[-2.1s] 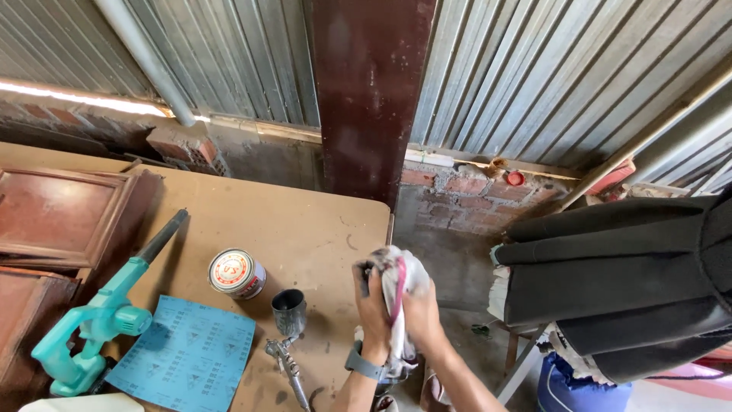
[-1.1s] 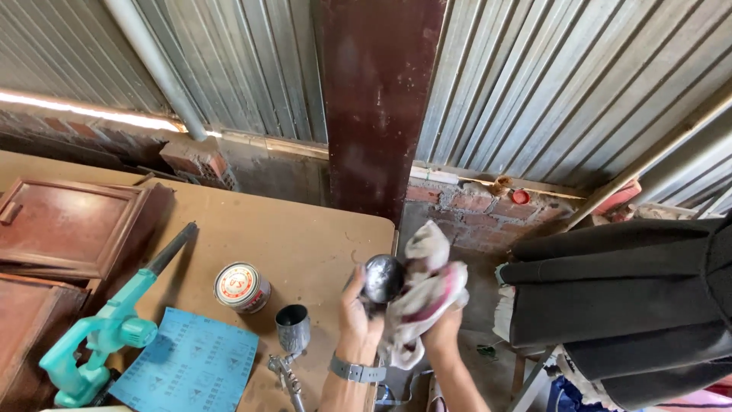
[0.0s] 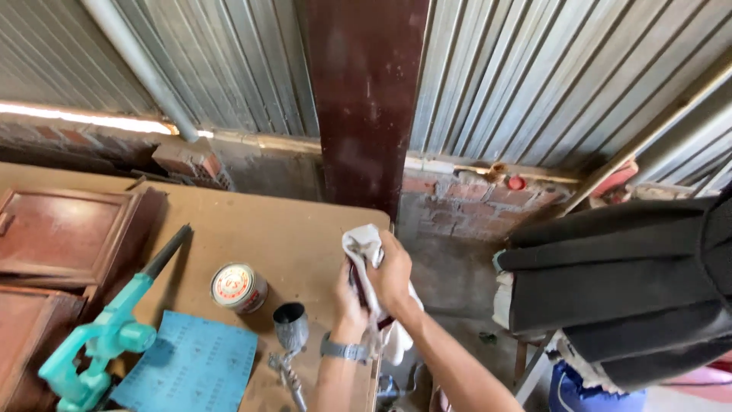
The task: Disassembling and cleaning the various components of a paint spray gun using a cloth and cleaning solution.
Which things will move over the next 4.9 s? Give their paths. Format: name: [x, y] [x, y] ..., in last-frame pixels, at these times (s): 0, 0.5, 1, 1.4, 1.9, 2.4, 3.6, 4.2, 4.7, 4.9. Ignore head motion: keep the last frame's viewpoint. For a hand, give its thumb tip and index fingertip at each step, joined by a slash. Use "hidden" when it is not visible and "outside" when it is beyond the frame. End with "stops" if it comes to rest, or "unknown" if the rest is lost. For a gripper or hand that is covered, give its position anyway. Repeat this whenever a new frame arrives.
white rag with maroon trim: [368, 280] [356, 284] [347, 286] [356, 232] [343, 253] stops
round metal cup lid: hidden hidden [343, 315] [293, 381] [255, 381] [257, 411] [284, 405] [276, 396] [268, 363] [291, 343]
metal paint spray gun with cup: [286, 355] [286, 355] [286, 355] [286, 355] [286, 355] [302, 352] [357, 345] [378, 372] [355, 365] [355, 369]
left hand: [349, 251]/[363, 247] [340, 272]/[354, 270] [330, 292]/[346, 286] [260, 380]/[286, 354] [217, 394]/[229, 378] outside/[242, 395] [253, 396]/[282, 410] [263, 377]/[272, 402] [263, 396]/[240, 355] [264, 346]/[268, 333]
right hand: [367, 257]/[376, 235] [345, 282]/[359, 265] [332, 265]/[341, 234] [375, 175]/[378, 179] [330, 402]/[335, 368] [306, 388]/[298, 367] [346, 380]/[341, 359] outside/[371, 389] [382, 391]/[368, 371] [400, 385]/[379, 372]

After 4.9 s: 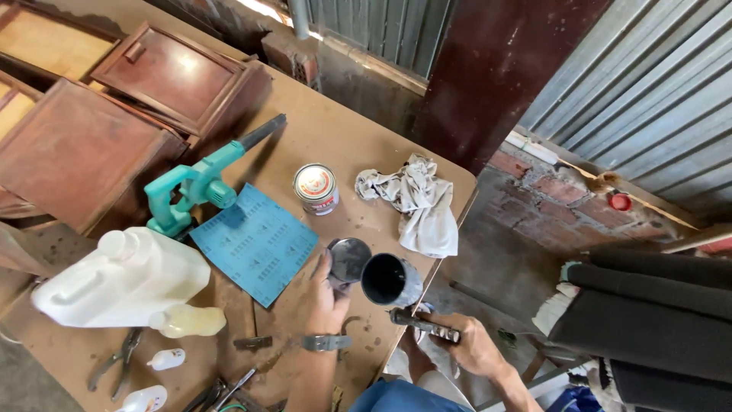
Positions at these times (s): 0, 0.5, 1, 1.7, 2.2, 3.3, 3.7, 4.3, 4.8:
round metal cup lid: [348, 260] [370, 265] [393, 265] [406, 266] [402, 267] [416, 227] [347, 231] [366, 231] [330, 234]
metal paint spray gun with cup: [403, 307] [417, 305] [419, 320] [427, 313] [446, 311] [409, 275] [396, 290] [413, 279] [340, 269]
left hand: [326, 252]/[329, 242] [376, 265]/[374, 246] [391, 284]/[403, 250] [429, 288]/[424, 255] [424, 283]/[420, 253] [435, 248]/[437, 204] [324, 203]/[346, 204] [349, 217]/[359, 225] [334, 238]/[322, 226]
right hand: [437, 339]/[422, 319] [447, 344]/[436, 319] [443, 357]/[432, 334] [447, 349]/[436, 328] [463, 347]/[456, 323] [398, 301]/[401, 291] [396, 312]/[397, 301] [414, 314]/[414, 310] [334, 296]/[339, 287]

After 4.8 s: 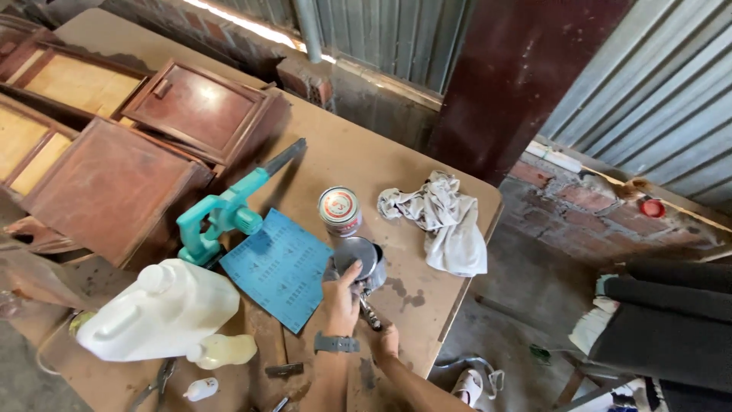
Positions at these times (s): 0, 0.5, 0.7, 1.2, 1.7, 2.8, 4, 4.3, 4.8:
white rag with maroon trim: [443, 222] [443, 222] [443, 222] [433, 223] [473, 202] [509, 243] [510, 234] [504, 240] [522, 254]
round metal cup lid: [355, 257] [359, 261] [380, 250] [393, 201] [444, 186] [480, 248] [471, 237] [474, 250] [474, 253]
left hand: [360, 262]/[346, 250] [360, 275]/[364, 272] [373, 241]/[373, 246] [383, 191]/[386, 198] [448, 184]/[446, 194] [465, 236]/[479, 228] [451, 227]/[469, 223] [446, 236]/[460, 228] [444, 252]/[467, 244]
right hand: [360, 319]/[364, 309] [399, 316]/[396, 282] [414, 246]/[428, 222] [428, 225]/[433, 214] [472, 209]/[478, 200] [497, 239]/[504, 236] [488, 239]/[499, 210] [509, 225]/[494, 228] [502, 258]/[501, 230]

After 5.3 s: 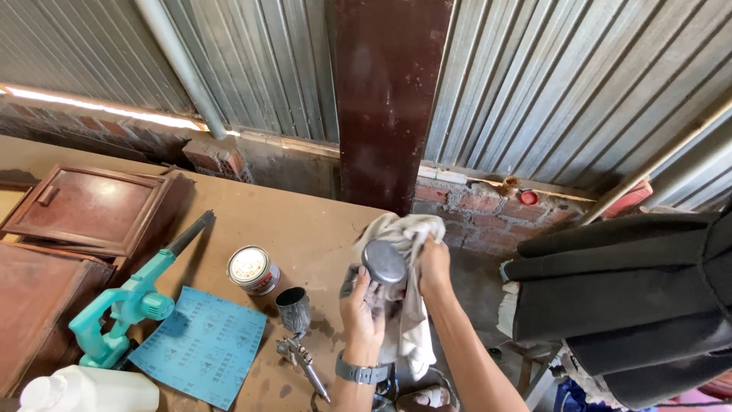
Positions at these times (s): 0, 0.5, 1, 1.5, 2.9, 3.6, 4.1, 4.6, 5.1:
white rag with maroon trim: [409, 269] [355, 291] [405, 284] [380, 250] [336, 239] stops
round metal cup lid: [384, 262] [374, 292] [403, 300] [303, 285] [305, 294] [352, 275] [397, 310] [398, 351] [386, 277]
metal paint spray gun with cup: [295, 338] [295, 338] [295, 338] [295, 338] [297, 309] [368, 318] [459, 394] outside [449, 388]
left hand: [367, 271]/[369, 268] [375, 277]/[389, 276] [386, 294]/[400, 290] [282, 287]/[284, 290] [322, 304]/[302, 278] [373, 295]/[366, 248] [424, 348]/[412, 275] [425, 383]/[411, 299] [409, 281]/[398, 262]
right hand: [426, 240]/[419, 248] [384, 289]/[378, 263] [415, 253]/[411, 264] [409, 225]/[417, 227] [326, 379]/[315, 355] [393, 368]/[369, 331] [423, 407]/[401, 358] outside/[443, 391] [449, 389]/[445, 387]

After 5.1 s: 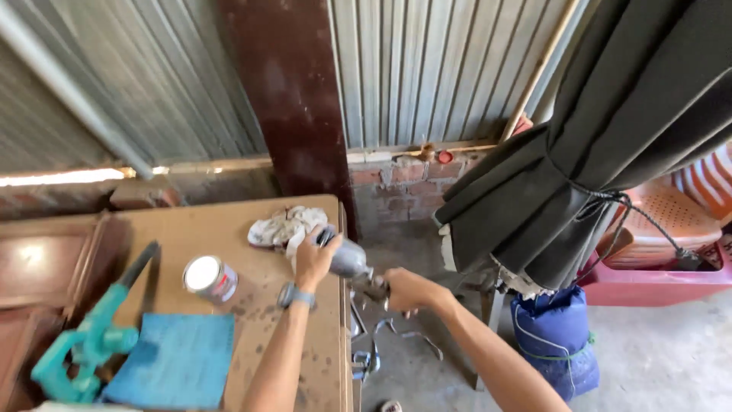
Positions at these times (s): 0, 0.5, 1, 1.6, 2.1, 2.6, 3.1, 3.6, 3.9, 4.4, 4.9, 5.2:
round metal cup lid: [325, 239] [328, 205] [326, 229] [328, 207] [308, 222] [308, 210] [296, 220] [305, 236] [308, 250] [302, 268] [305, 285] [289, 268]
metal paint spray gun with cup: [366, 275] [346, 263] [337, 287] [339, 287] [310, 290] [307, 276] [316, 288] [306, 292] [310, 306] [317, 325] [323, 327] [320, 332]
left hand: [343, 235]/[332, 225] [345, 225]/[338, 191] [339, 245]/[343, 245] [351, 236]/[356, 217] [328, 244]/[333, 237] [332, 242]/[330, 222] [322, 238]/[328, 216] [333, 255]/[329, 236] [332, 260]/[332, 249] [328, 286]/[329, 270] [327, 303]/[326, 284] [306, 274]/[314, 260]
right hand: [397, 309]/[393, 309] [387, 306]/[379, 302] [381, 325]/[361, 320] [378, 335]/[363, 327] [347, 331]/[332, 324] [338, 316]/[333, 308] [356, 322]/[341, 314] [344, 328]/[334, 327] [344, 342]/[327, 335] [348, 354]/[338, 351] [356, 353]/[348, 353] [353, 356]/[336, 350]

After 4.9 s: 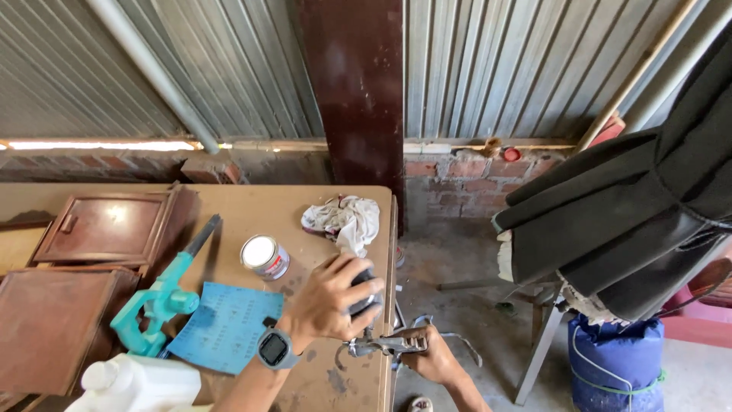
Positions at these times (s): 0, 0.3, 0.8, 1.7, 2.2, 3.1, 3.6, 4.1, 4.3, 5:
white rag with maroon trim: [345, 221] [345, 221] [345, 221] [345, 221] [345, 219] [337, 264] [356, 283] [361, 286] [358, 280] [362, 273]
round metal cup lid: [361, 288] [350, 273] [316, 287] [310, 342] [313, 333] stops
metal paint spray gun with cup: [373, 331] [366, 331] [399, 344] [408, 326] [430, 320] [491, 341] [416, 364] [383, 339] [381, 331] [364, 313]
left hand: [379, 306]/[379, 285] [362, 275]/[371, 260] [289, 272]/[316, 253] [306, 349]/[300, 329] [361, 257]/[348, 251] [351, 243]/[352, 242] [295, 293]/[301, 301] [324, 317]/[323, 310] [318, 284]/[320, 292] [309, 284]/[311, 288]
right hand: [398, 355]/[391, 353] [395, 357]/[379, 348] [409, 355]/[413, 358] [411, 349]/[424, 357] [419, 335]/[435, 330] [496, 357]/[498, 368] [464, 383]/[442, 369] [422, 342]/[403, 341] [412, 339]/[403, 336] [388, 310]/[391, 314]

